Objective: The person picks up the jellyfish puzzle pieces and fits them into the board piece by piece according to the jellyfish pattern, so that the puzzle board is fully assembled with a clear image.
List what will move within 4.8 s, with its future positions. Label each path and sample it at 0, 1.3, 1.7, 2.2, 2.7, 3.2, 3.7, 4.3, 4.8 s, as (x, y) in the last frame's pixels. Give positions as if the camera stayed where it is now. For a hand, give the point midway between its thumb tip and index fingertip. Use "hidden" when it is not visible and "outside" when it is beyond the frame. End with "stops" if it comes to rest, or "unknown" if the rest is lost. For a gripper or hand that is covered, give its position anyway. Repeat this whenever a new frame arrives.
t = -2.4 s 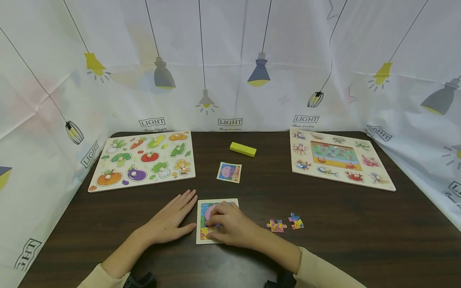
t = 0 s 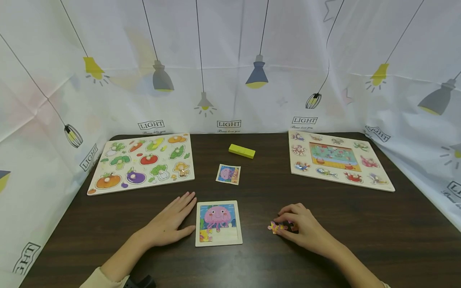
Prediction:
pink and yellow jigsaw piece: (277, 228) (272, 225) (260, 220) (243, 220) (226, 223) (216, 229) (215, 232) stops
right hand: (282, 226) (276, 221) (265, 216) (247, 215) (230, 220) (221, 225) stops

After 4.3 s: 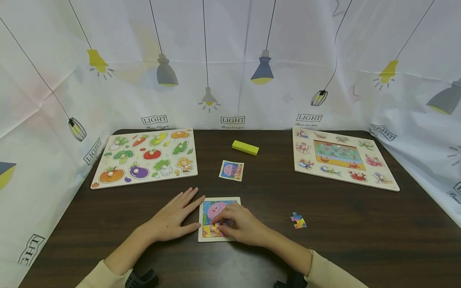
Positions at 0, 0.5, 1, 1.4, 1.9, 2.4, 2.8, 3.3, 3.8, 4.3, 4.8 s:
pink and yellow jigsaw piece: (218, 229) (218, 229) (218, 227) (219, 221) (220, 216) stops
square wooden jellyfish puzzle board: (220, 219) (220, 219) (221, 217) (221, 211) (222, 207) stops
right hand: (223, 224) (223, 225) (224, 221) (225, 215) (228, 208) (250, 200) (277, 194) (299, 201) (305, 218) (306, 219) (305, 215)

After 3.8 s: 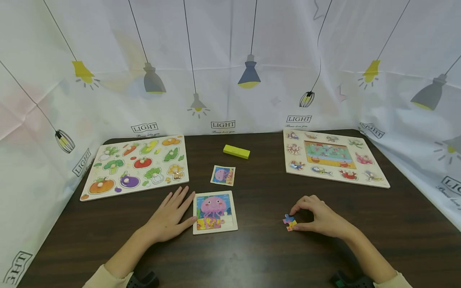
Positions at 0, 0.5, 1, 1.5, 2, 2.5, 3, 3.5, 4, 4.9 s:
blue and yellow corner jigsaw piece: (290, 222) (291, 223) (288, 222) (281, 216) (264, 207) (246, 204) (228, 209) (223, 215) (224, 219) (225, 219)
right hand: (297, 219) (298, 221) (296, 216) (288, 207) (269, 197) (251, 196) (235, 201) (230, 207) (230, 213) (231, 215)

